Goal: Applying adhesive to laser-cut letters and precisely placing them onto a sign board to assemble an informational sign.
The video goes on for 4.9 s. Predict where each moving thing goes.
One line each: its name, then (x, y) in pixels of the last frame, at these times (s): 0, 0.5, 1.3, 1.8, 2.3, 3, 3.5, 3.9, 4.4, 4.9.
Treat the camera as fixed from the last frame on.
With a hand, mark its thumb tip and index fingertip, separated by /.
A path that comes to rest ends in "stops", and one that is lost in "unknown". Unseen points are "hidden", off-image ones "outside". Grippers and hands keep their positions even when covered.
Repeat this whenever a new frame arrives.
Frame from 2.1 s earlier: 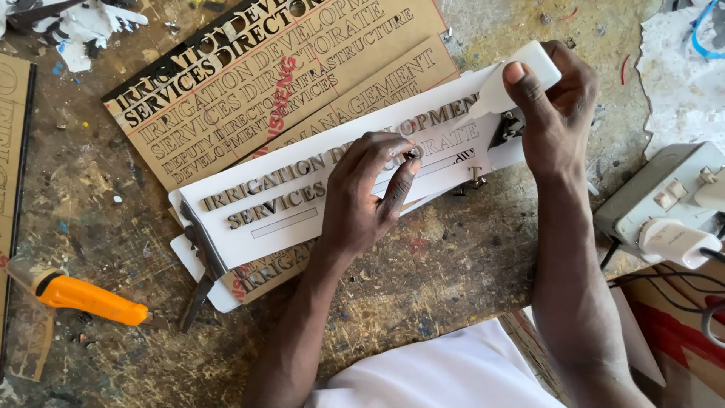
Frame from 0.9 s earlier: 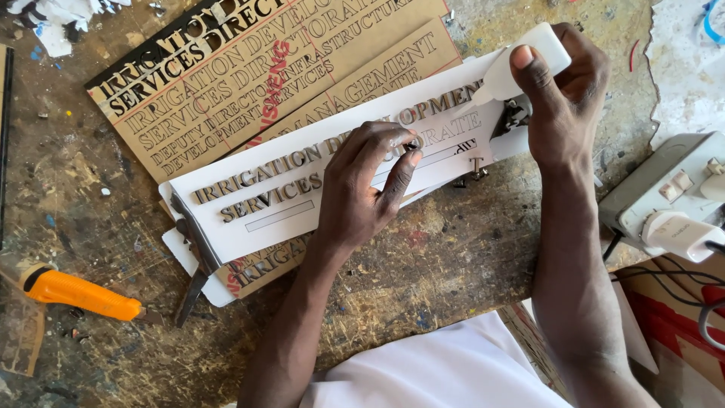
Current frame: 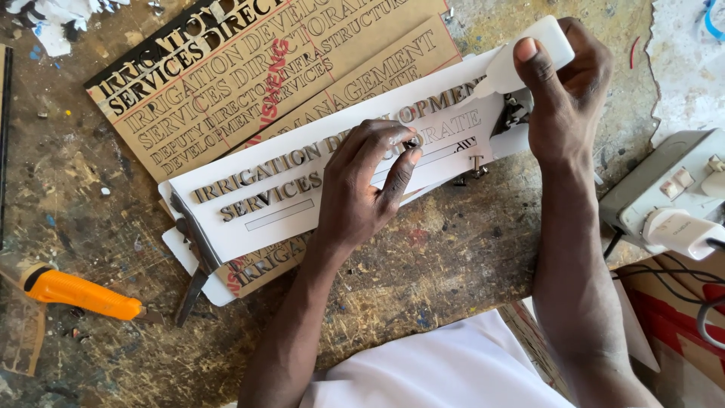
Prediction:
white glue squeeze bottle: (527, 58) (574, 24) (552, 16) stops
small metallic letter R: (412, 143) (412, 148) (410, 148) (406, 138) (411, 146) (428, 139) stops
left hand: (412, 152)/(413, 136) (416, 155)/(412, 136) (405, 160)/(400, 147) (398, 149)/(398, 130) (406, 157)/(400, 141) (413, 155)/(422, 144) (398, 161)/(416, 158) (402, 164)/(420, 159) stops
right hand: (523, 46)/(526, 66) (588, 23)/(572, 21) (576, 50)/outside (421, 151)/(409, 129) (422, 156)/(409, 140) (447, 146)/(433, 130) (445, 147)/(430, 132) (443, 147)/(428, 131) (445, 144)/(430, 130) (448, 143)/(428, 125)

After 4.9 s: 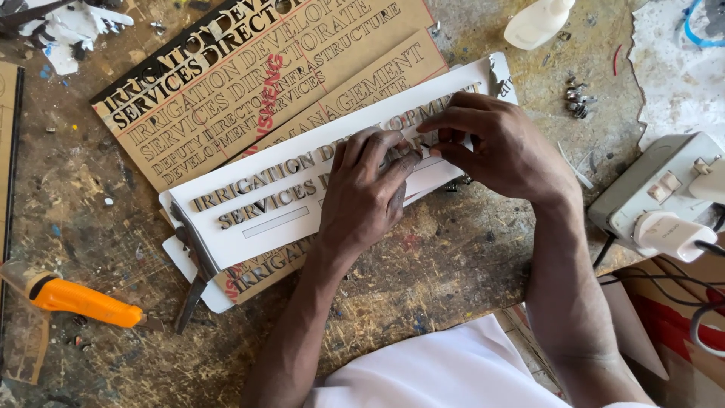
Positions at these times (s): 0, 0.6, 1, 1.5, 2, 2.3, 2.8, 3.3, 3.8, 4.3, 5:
left hand: (398, 169)/(413, 165) (399, 171)/(413, 164) (401, 169)/(413, 162) (402, 168)/(413, 161) (398, 166)/(414, 162) (397, 165)/(412, 161) (398, 165)/(413, 161) (398, 167)/(414, 161) (400, 194)/(411, 149) (397, 185)/(410, 150) (396, 173)/(412, 144)
right hand: (439, 148)/(419, 131) (434, 141)/(423, 130) (433, 143)/(420, 133) (433, 142)/(422, 135) (432, 141)/(422, 135) (430, 141)/(419, 133) (433, 139)/(420, 133) (432, 141)/(421, 133) (427, 140)/(421, 136) stops

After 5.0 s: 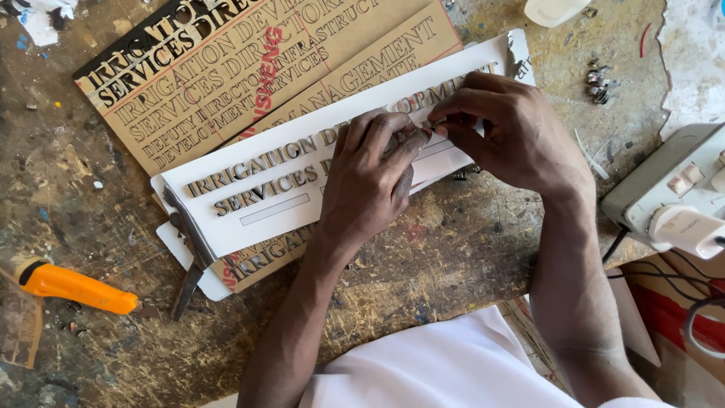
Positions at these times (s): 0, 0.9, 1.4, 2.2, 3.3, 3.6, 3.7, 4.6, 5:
white sign board with lettering: (344, 145) (344, 145) (344, 145) (344, 145) (344, 145) (351, 147) (349, 148) (287, 154) (287, 154)
small metallic letter R: (429, 127) (431, 126) (429, 125) (431, 126) (374, 132) (359, 133) stops
left hand: (403, 160)/(422, 129) (406, 160)/(423, 129) (405, 160)/(421, 131) (411, 152)/(424, 130) (412, 152)/(428, 121) (446, 164)/(425, 89) (440, 162)/(419, 89) (434, 186)/(423, 155) (459, 183)/(460, 170)
right hand: (437, 124)/(432, 120) (443, 121)/(430, 117) (439, 121)/(431, 116) (438, 123)/(434, 120) (629, 14)/(679, 0) (579, 23)/outside (560, 31)/outside (543, 20)/(572, 10) (534, 21)/(561, 11)

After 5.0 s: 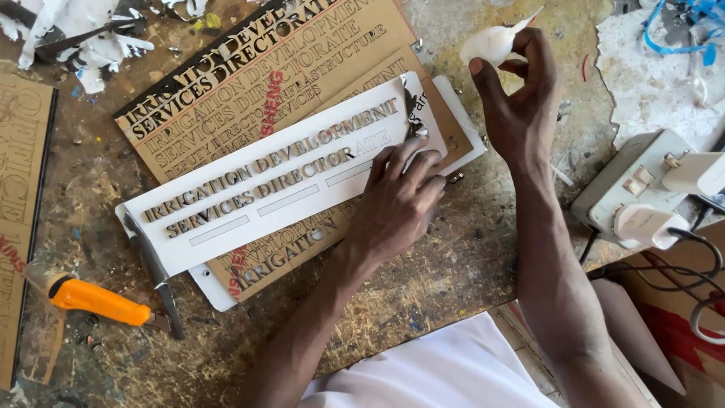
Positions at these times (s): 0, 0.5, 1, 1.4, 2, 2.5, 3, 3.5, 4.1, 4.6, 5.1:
white glue squeeze bottle: (489, 45) (469, 54) (469, 57) (486, 49) (476, 55) (464, 67) (409, 109) (408, 112) (432, 99) (427, 104) (425, 105)
small metallic letter E: (455, 178) (455, 178) (455, 178) (434, 171) (404, 161) stops
left hand: (437, 195)/(436, 183) (351, 186)/(343, 184) (410, 188)/(401, 171) (446, 185)/(449, 176) (401, 170)/(393, 158) (316, 166)/(317, 156) (333, 175)/(324, 165) (352, 200)/(345, 173) (351, 194)/(343, 175) stops
right hand: (475, 58)/(496, 50) (456, 67)/(478, 66) (457, 70)/(478, 66) (474, 62)/(496, 56) (463, 69)/(482, 60) (451, 86)/(469, 62) (404, 130)/(403, 93) (406, 136)/(414, 103) (423, 98)/(435, 99) (417, 103)/(438, 111) (414, 106)/(437, 111)

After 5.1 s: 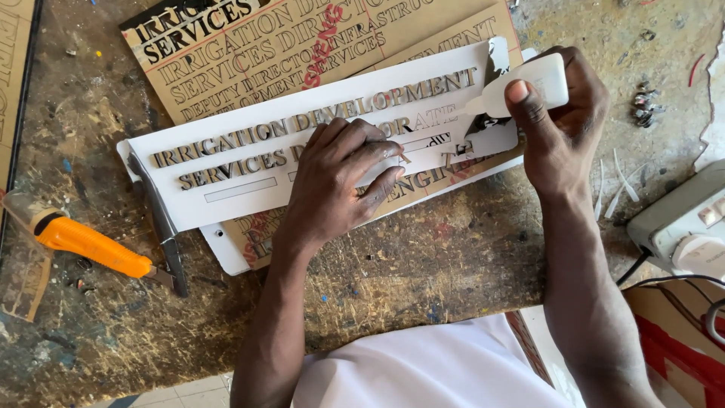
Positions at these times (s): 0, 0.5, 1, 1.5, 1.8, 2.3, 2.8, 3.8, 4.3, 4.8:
white glue squeeze bottle: (524, 87) (525, 88) (523, 87) (530, 84) (528, 86) (529, 83) (532, 81) (537, 81) (533, 82) (541, 78)
right hand: (515, 87)/(531, 97) (515, 86)/(530, 94) (514, 89)/(528, 94) (523, 80)/(536, 95) (521, 81)/(531, 94) (523, 79)/(534, 94) (528, 75)/(535, 89) (533, 76)/(539, 87) (527, 76)/(538, 92) (542, 73)/(545, 83)

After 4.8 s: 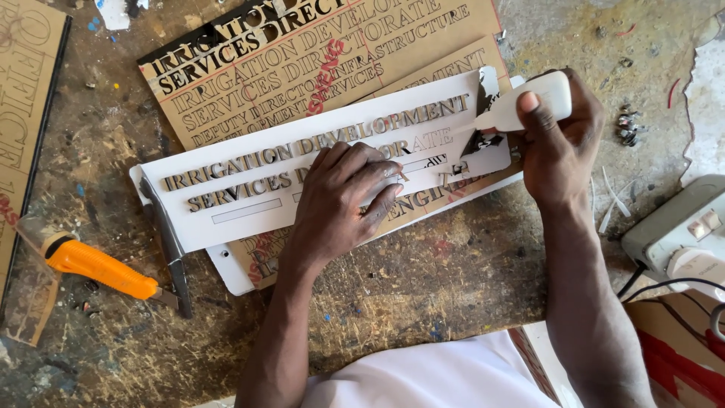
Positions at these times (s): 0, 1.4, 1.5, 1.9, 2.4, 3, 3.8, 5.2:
white glue squeeze bottle: (528, 103) (590, 50) stops
small metallic letter A: (402, 176) (423, 142) (426, 140) (435, 138) (442, 147) (420, 144) stops
left hand: (396, 187)/(396, 166) (420, 153)/(425, 136) (423, 151)/(424, 132) (423, 155)/(423, 127) (413, 151)/(420, 131) (402, 144)/(408, 138) (407, 140)/(405, 134) (408, 147)/(407, 141)
right hand: (527, 99)/(532, 108) (441, 149)/(430, 144) (439, 148)/(435, 142) (436, 141)/(439, 140) (449, 156)/(451, 155) (427, 148)/(430, 148) stops

